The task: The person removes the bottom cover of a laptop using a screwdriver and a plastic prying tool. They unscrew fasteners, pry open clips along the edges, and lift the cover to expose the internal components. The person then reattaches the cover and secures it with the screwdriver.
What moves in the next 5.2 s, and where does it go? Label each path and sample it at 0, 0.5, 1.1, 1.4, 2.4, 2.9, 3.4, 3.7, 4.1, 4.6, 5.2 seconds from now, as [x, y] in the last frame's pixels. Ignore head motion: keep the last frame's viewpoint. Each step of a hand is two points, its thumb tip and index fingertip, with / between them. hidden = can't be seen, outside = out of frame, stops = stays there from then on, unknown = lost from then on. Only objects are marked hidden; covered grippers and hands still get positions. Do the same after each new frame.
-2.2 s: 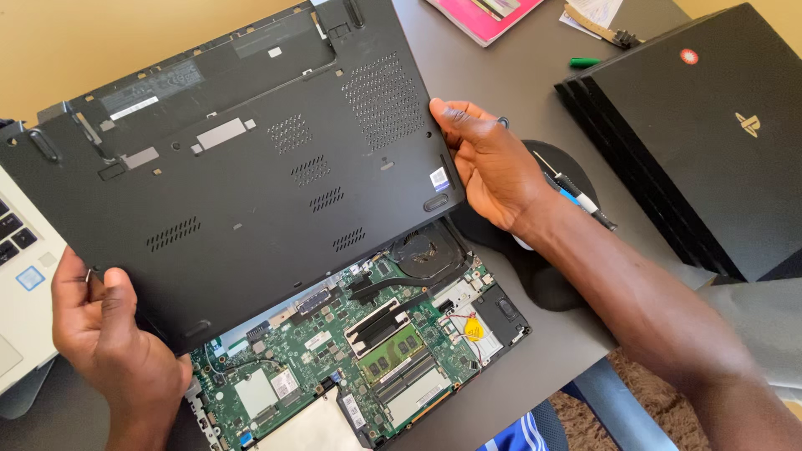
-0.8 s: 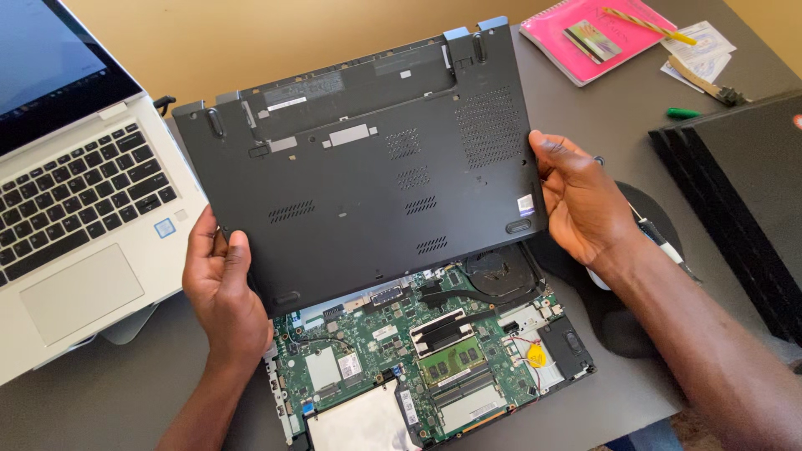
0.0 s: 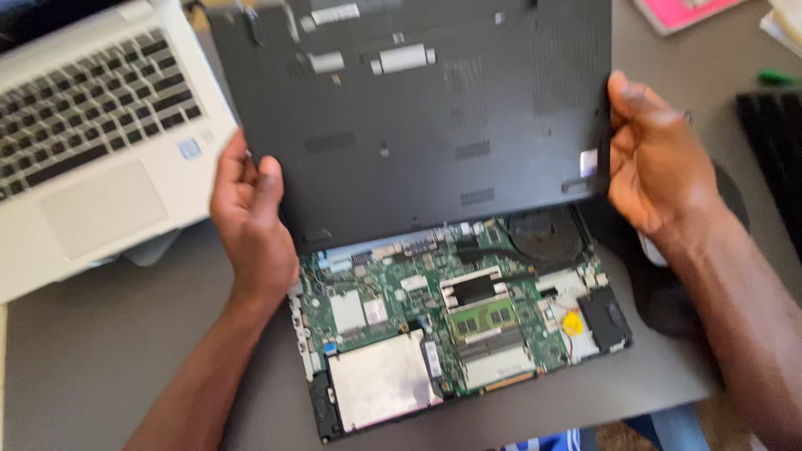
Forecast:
black laptop bottom cover: [420, 113] [409, 135] [409, 135] [399, 133] [390, 125] [390, 127] [393, 121] [406, 114] [422, 103] [441, 234] [436, 306]
yellow and black screwdriver: [687, 116] [679, 120] [682, 116] [599, 220] [557, 247] [550, 236] [627, 170] [671, 109] [682, 101] [669, 234] [631, 318]
left hand: [272, 164]/[250, 122] [265, 175]/[248, 138] [268, 165]/[249, 127] [267, 163]/[251, 124] [265, 162]/[246, 121] [265, 162]/[248, 124] [260, 160]/[241, 122] [265, 154]/[251, 110] [268, 139]/[260, 101] [279, 277]/[274, 237] [301, 338]/[284, 300]
right hand: [623, 88]/[596, 87] [619, 84]/[597, 90] [623, 80]/[610, 86] [546, 266]/[581, 250] [526, 281]/[565, 257] [524, 264]/[538, 248] [552, 161]/[582, 158] [611, 102]/[637, 59] [614, 89]/[621, 60] [627, 210]/[637, 185] [587, 295]/[604, 263]

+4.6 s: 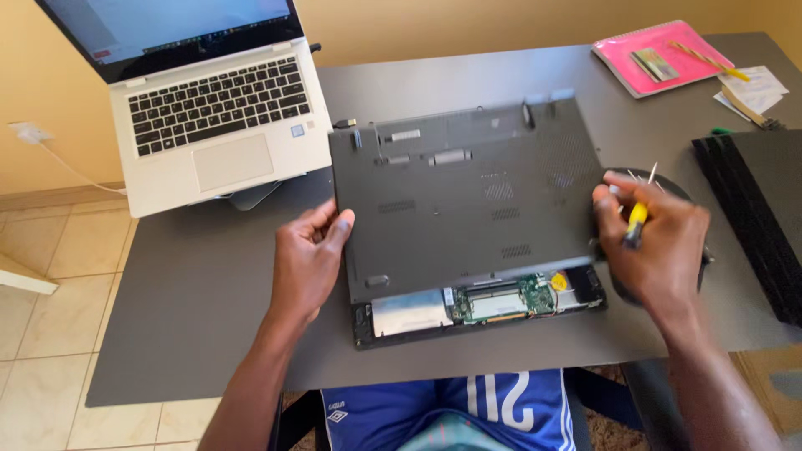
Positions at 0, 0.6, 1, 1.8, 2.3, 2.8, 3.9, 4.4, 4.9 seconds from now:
black laptop bottom cover: [466, 200] [458, 259] [457, 256] [456, 255] [472, 251] [459, 269] [470, 244] [464, 243] [468, 251]
black laptop body with motherboard: [474, 304] [474, 304] [474, 304] [474, 304] [474, 304] [460, 270] [470, 249] [464, 248] [467, 256]
yellow and black screwdriver: [638, 215] [612, 280] [608, 279] [578, 263] [509, 264] [460, 344] [479, 220] [477, 200] [517, 183]
left hand: [351, 214]/[349, 192] [355, 271]/[345, 246] [353, 263]/[337, 242] [383, 253]/[349, 215] [441, 267]/[416, 216] [329, 336]/[342, 304] [423, 219]/[398, 179] [436, 202]/[429, 164] [465, 210]/[466, 171]
right hand: [605, 196]/[614, 181] [577, 261]/[591, 239] [573, 257]/[586, 239] [552, 251]/[563, 229] [483, 269]/[509, 217] [426, 351]/[422, 324] [449, 245]/[480, 183] [462, 214]/[461, 174] [491, 186]/[520, 154]

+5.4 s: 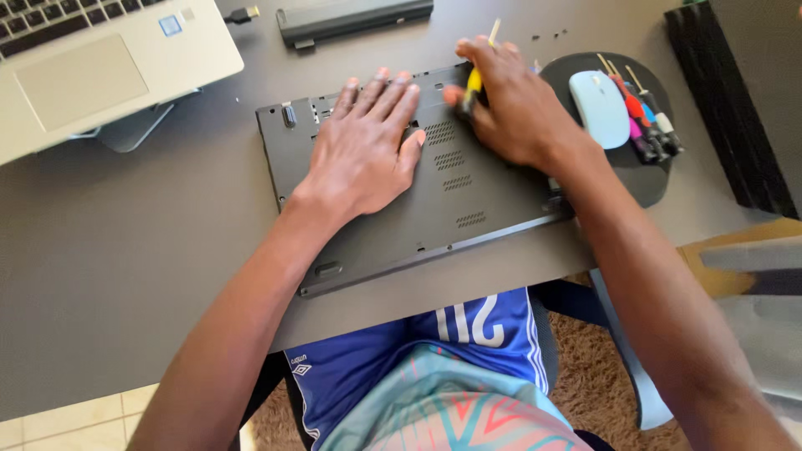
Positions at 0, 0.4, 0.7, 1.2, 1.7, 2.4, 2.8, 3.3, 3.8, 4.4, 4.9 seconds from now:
black laptop bottom cover: [420, 175] [407, 160] [411, 176] [419, 231] [445, 272] [432, 257] [406, 226] [405, 223] [403, 211] stops
black laptop body with motherboard: [420, 182] [406, 166] [411, 183] [420, 238] [446, 289] [433, 271] [407, 235] [406, 231] [404, 220] stops
yellow and black screwdriver: [476, 78] [521, 130] [512, 232] [494, 327] [496, 369] [458, 368] [452, 312] [557, 216] [446, 394] [422, 359] [451, 362]
left hand: [420, 134]/[410, 82] [427, 213]/[411, 145] [381, 302]/[349, 224] [354, 359]/[361, 350] [393, 417]/[345, 408] [379, 399]/[343, 390] [357, 344]/[329, 319] [338, 355]/[294, 298] [331, 330]/[302, 299] [330, 328]/[302, 298] [332, 327]/[309, 313]
right hand: [459, 98]/[461, 50] [497, 150]/[516, 95] [493, 255]/[492, 204] [446, 329]/[461, 294] [440, 361]/[438, 339] [410, 373]/[406, 357] [410, 328]/[413, 294] [497, 225]/[533, 166] [427, 372]/[420, 367] [415, 362]/[408, 360] [443, 359]/[435, 360]

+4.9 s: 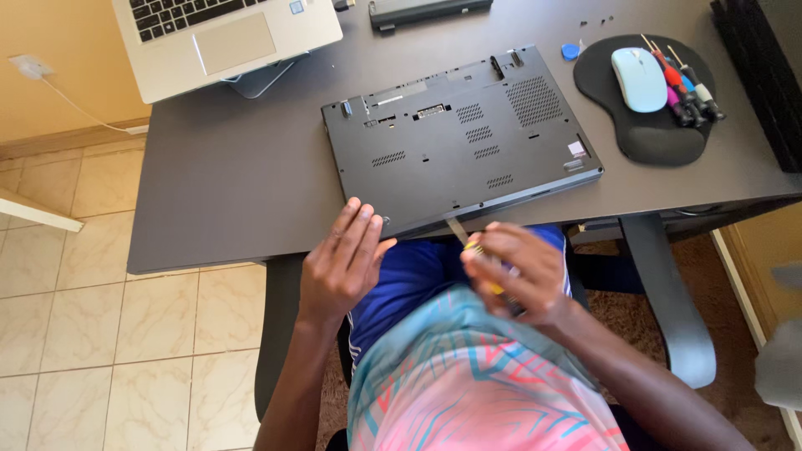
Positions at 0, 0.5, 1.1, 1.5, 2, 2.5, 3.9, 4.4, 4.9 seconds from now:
black laptop bottom cover: [457, 144] [447, 143] [457, 147] [456, 144] [447, 145] [480, 167] [447, 158] [452, 153] [450, 151]
black laptop body with motherboard: [457, 149] [447, 149] [458, 152] [456, 149] [446, 150] [480, 173] [446, 164] [451, 158] [449, 157]
yellow and black screwdriver: [482, 259] [596, 104] [562, 49] [562, 47] [558, 50] [638, 189] [573, 235] [550, 240] [559, 251]
left hand: [391, 236]/[376, 217] [330, 206]/[325, 188] [332, 112]/[338, 116] [352, 132]/[320, 93] [379, 233]/[346, 137] [377, 162]/[356, 144] [390, 201]/[386, 214] [389, 192]/[386, 198] [379, 189]/[382, 190]
right hand: [477, 264]/[469, 249] [567, 96]/[571, 87] [530, 58]/[546, 46] [529, 51]/[543, 38] [536, 64]/[539, 56] [586, 195]/[604, 176] [522, 253]/[551, 227] [511, 249]/[535, 227] [509, 249]/[538, 232]

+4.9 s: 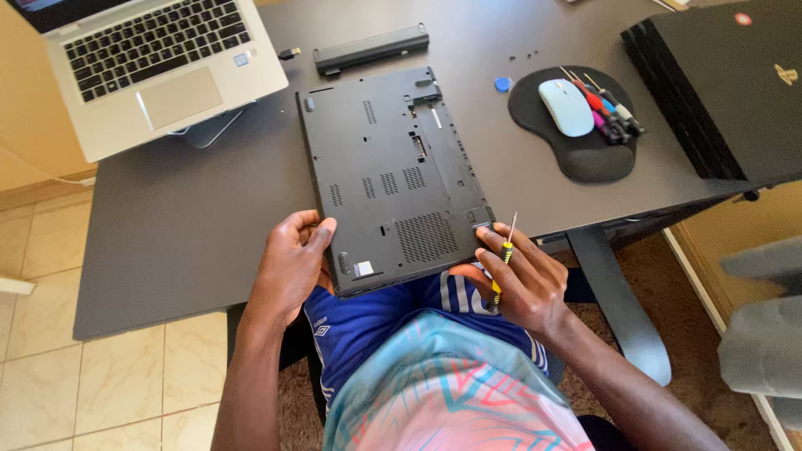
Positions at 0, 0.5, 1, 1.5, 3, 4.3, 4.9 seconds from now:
yellow and black screwdriver: [503, 267] [510, 248] [547, 190] [506, 142] stops
blue plastic prying pick: [503, 84] [503, 84] [503, 84] hidden [453, 273] [503, 254] [488, 246]
left hand: [330, 220]/[336, 220] [330, 223]/[330, 217] [339, 225]/[319, 214] [336, 226]/[325, 217] [340, 222]/[326, 210] [343, 223]/[328, 209] [324, 226]/[314, 210]
right hand: [460, 268]/[483, 249] [475, 267]/[480, 233] [530, 201]/[520, 156] [513, 103]/[494, 87] [469, 276]/[461, 281] [517, 250]/[506, 253] [496, 238]/[488, 240]

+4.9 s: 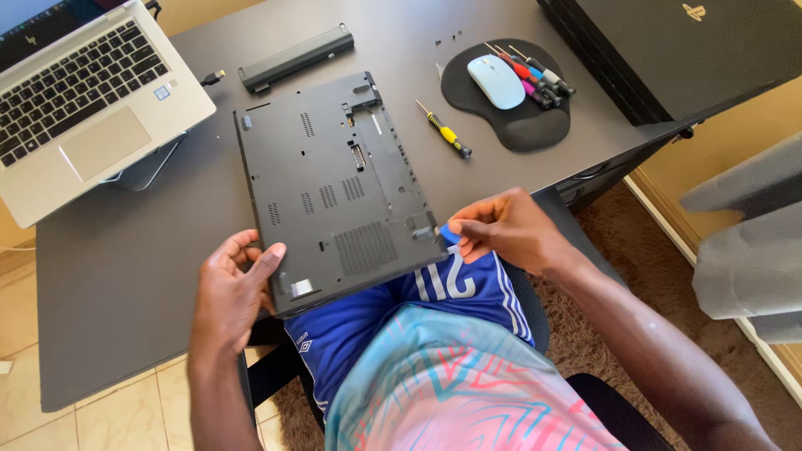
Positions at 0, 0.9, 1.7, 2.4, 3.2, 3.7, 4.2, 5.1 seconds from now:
black laptop bottom cover: [336, 190] [328, 195] [319, 198] stops
blue plastic prying pick: [450, 233] [435, 285] [415, 268] [412, 273] [410, 275] [410, 273] [407, 296] [410, 264]
left hand: [281, 249]/[270, 234] [253, 238]/[251, 222] [236, 230]/[237, 212] [237, 225]/[239, 208] stops
right hand: [455, 224]/[449, 228] [434, 280]/[431, 288] [419, 264]/[413, 264] [415, 269]/[409, 272] [411, 271]/[408, 274] [413, 267]/[409, 270] [408, 289]/[403, 291] [419, 256]/[411, 259]

